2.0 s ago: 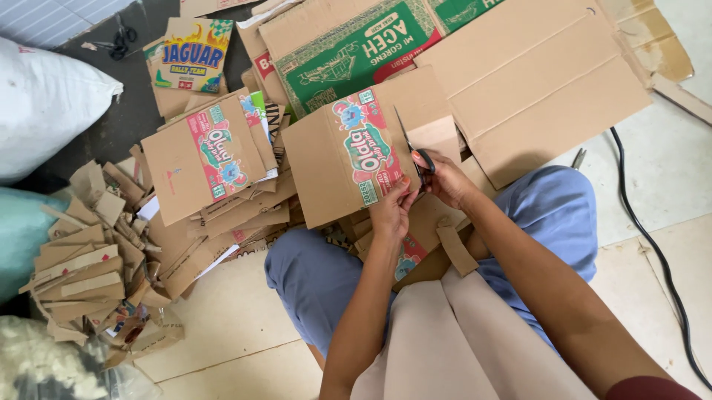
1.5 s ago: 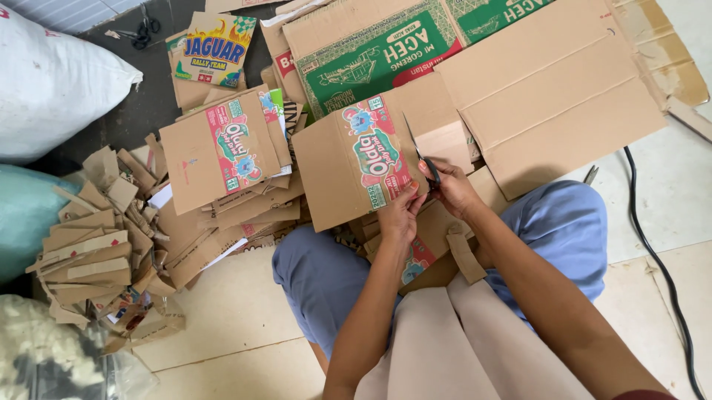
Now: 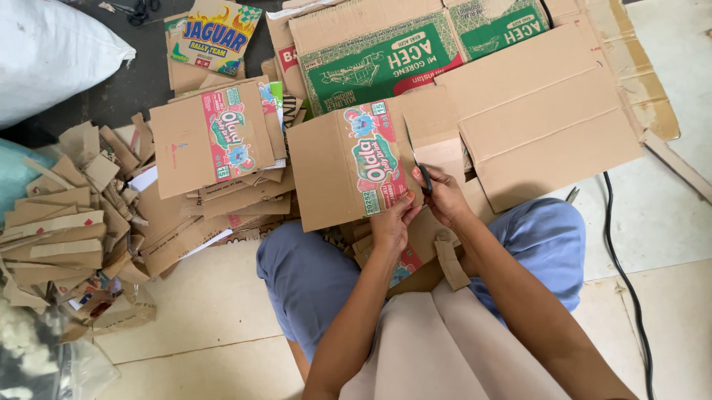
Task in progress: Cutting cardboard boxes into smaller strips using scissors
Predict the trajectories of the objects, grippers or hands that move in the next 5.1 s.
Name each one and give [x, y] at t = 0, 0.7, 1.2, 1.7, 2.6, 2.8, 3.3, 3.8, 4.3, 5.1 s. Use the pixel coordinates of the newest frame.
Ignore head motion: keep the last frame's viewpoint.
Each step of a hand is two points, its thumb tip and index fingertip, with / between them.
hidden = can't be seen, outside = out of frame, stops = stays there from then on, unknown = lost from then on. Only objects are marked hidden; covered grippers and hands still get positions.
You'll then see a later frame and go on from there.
black-handled scissors: [417, 162] [419, 163] [418, 162] [424, 168] [425, 169] [471, 138] [465, 145] [452, 166] [435, 176] [407, 201]
Olala cardboard panel with label along its edge: [347, 164] [349, 168] [347, 168] [349, 171] [324, 136] [323, 102] [404, 89] [399, 119] [406, 119] [407, 117]
small plain cardboard flap: [434, 136] [435, 138] [433, 137] [437, 137] [417, 118] [410, 140] [387, 184] [389, 190] [362, 171] [349, 153]
left hand: [413, 193]/[404, 192] [417, 199]/[405, 197] [415, 199]/[408, 199] [419, 202]/[407, 200] [389, 175]/[375, 171] [362, 177]/[349, 162] [371, 147]/[350, 120] [364, 152]/[338, 136] [394, 193]/[380, 191] [371, 185]/[361, 179]
right hand: [412, 172]/[413, 171] [413, 169]/[415, 173] [412, 169]/[415, 172] [412, 168]/[415, 174] [427, 183]/[416, 178] [444, 158]/[460, 143] [427, 153]/[449, 148] [422, 171]/[438, 170] [408, 177]/[422, 176] [411, 210]/[408, 214]

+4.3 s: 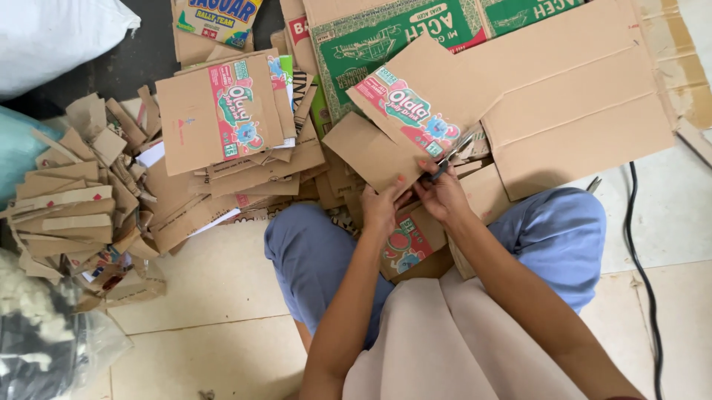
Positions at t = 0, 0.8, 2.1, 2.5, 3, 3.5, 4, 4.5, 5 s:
black-handled scissors: [448, 159] [417, 184] [420, 178] [421, 181] [423, 174] [422, 174] [423, 171] stops
Olala cardboard panel with label along its edge: [421, 98] [421, 95] [428, 96] [428, 94] [438, 98] [440, 98] [441, 103] [440, 98] [440, 95]
small plain cardboard flap: [372, 152] [358, 133] [362, 132] [362, 131] [369, 135] [370, 131] [375, 132] [373, 129] [375, 135]
left hand: [405, 176]/[389, 173] [380, 167]/[370, 160] [382, 163]/[372, 157] [383, 162]/[373, 155] [390, 166]/[379, 159] [389, 164]/[378, 156] [396, 168]/[386, 161] stops
right hand: [420, 160]/[434, 159] [421, 194]/[418, 198] [420, 189]/[418, 185] [417, 191]/[418, 183] [421, 183]/[420, 180] [420, 184]/[421, 178] [419, 178]/[420, 176] [416, 180]/[420, 171] [417, 175]/[420, 169]

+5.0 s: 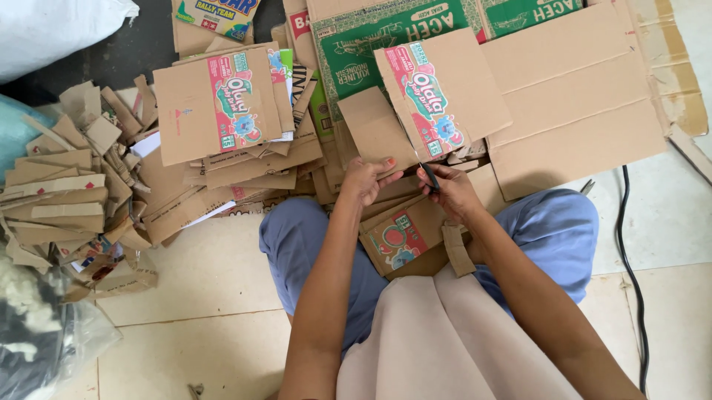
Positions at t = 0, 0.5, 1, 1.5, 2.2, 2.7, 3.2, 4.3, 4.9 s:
black-handled scissors: [423, 166] [421, 161] [422, 160] [421, 169] [478, 117] [448, 156] [507, 118] [517, 137] [521, 136]
Olala cardboard panel with label along its edge: [442, 94] [437, 91] [428, 89] [435, 79] [435, 79] [392, 122] [415, 127] [431, 143] [435, 142]
small plain cardboard flap: [377, 131] [372, 126] [370, 132] [367, 120] [427, 204] [420, 214] stops
left hand: [395, 162]/[384, 155] [392, 157]/[378, 151] [394, 159]/[380, 154] [395, 157]/[381, 149] [393, 191]/[377, 176] [366, 155]/[352, 153] [372, 156]/[358, 140] [367, 92]/[363, 110] [365, 129]/[362, 130]
right hand: [417, 173]/[419, 167] [418, 170]/[417, 167] [416, 168]/[418, 163] [415, 180]/[418, 168] [466, 133]/[480, 127] [423, 151]/[442, 155] [475, 134]/[497, 119] [483, 157]/[502, 139] [482, 155]/[501, 138]

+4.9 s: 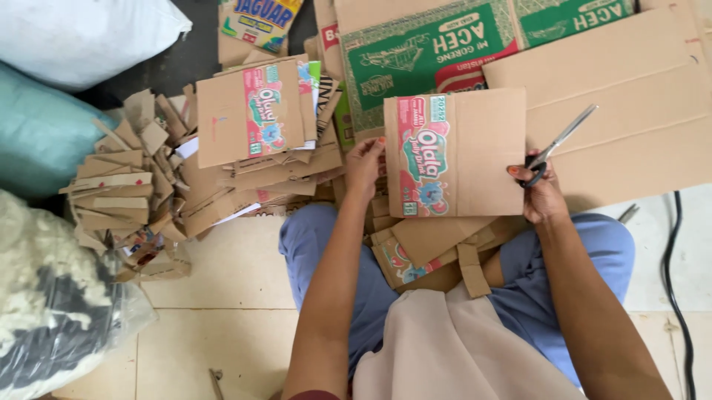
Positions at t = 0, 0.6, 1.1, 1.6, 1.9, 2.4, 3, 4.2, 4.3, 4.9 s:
black-handled scissors: [548, 151] [486, 125] [358, 158] [412, 134] [446, 125] [466, 135] [457, 129] [483, 126] [482, 126] [491, 126]
Olala cardboard panel with label along its edge: [455, 153] [407, 139] [380, 132] [380, 132] hidden hidden hidden hidden hidden hidden
Olala cardboard panel with red triangle mark: [250, 113] [250, 113] [233, 115] [212, 111] [340, 124] [375, 123] [378, 118] [389, 117] [390, 117] [400, 110]
left hand: [385, 138]/[383, 138] [330, 161]/[324, 156] [236, 153]/[237, 157] [215, 149]/[210, 162] [341, 164]/[320, 162] [336, 163]/[331, 159] [339, 164]/[334, 162] [343, 157]/[342, 153] [343, 158]/[343, 153] [353, 162]/[347, 153]
right hand: [505, 169]/[527, 153] [472, 148]/[491, 132] [345, 164]/[357, 151] [396, 135]/[409, 134] [418, 141]/[445, 128] [444, 153]/[468, 141] [437, 150]/[460, 136] [459, 140]/[478, 131] [458, 141]/[478, 130] [463, 151]/[482, 132]

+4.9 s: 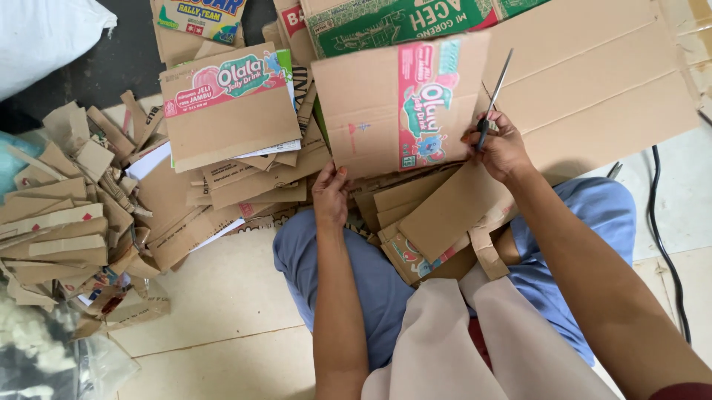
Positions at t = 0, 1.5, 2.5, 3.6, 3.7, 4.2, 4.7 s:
black-handled scissors: [489, 111] [471, 130] [358, 127] [546, 115] [537, 119] [570, 121] [516, 119]
Olala cardboard panel with red triangle mark: [400, 106] [394, 113] [219, 120] [240, 124] stops
large plain creased cardboard sheet: [584, 83] [584, 83] [584, 83] [584, 83] [584, 83] [586, 72] [434, 83]
left hand: [346, 166]/[336, 156] [365, 171]/[351, 160] [215, 166]/[207, 172] [469, 216]/[455, 202] [473, 171]/[468, 170] [513, 118]/[511, 116] [382, 154]/[357, 155]
right hand: [463, 140]/[479, 118] [452, 149]/[471, 131] [350, 149]/[360, 127] [525, 126]/[547, 118] [516, 131]/[539, 122] [538, 128]/[573, 113] [504, 148]/[526, 115]

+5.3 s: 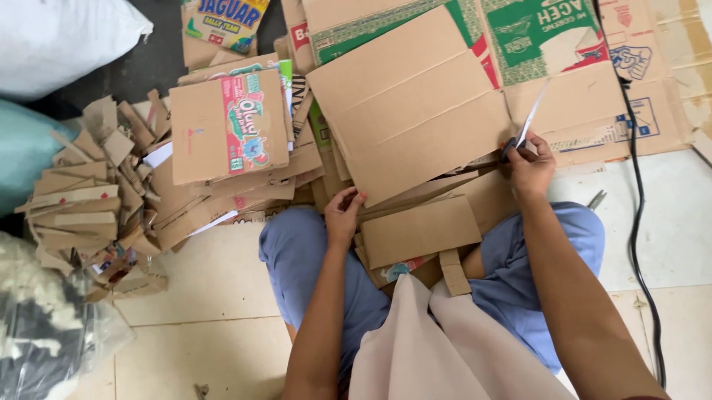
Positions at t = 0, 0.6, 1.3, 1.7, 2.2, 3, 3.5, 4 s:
black-handled scissors: [521, 139] [535, 147] [523, 146] [508, 145] [512, 144] [427, 142] [464, 152] [515, 140]
Olala cardboard panel with red triangle mark: [229, 127] [229, 127] [228, 127] [224, 125] [227, 123] [316, 124] [383, 137] [387, 142]
large plain creased cardboard sheet: [409, 107] [420, 110] [395, 122] [383, 122] stops
left hand: [365, 192]/[357, 188] [362, 195]/[355, 185] [285, 162]/[291, 164] [279, 159]/[282, 169] [275, 164]/[270, 171] [332, 189]/[327, 184] [354, 186]/[346, 177] [349, 190]/[337, 180]
right hand: [506, 146]/[525, 132] [514, 153]/[535, 148] [503, 157]/[528, 148] [492, 162]/[515, 147] [492, 160]/[519, 147] [414, 141]/[425, 140] [440, 165]/[466, 155] [499, 157]/[524, 142]

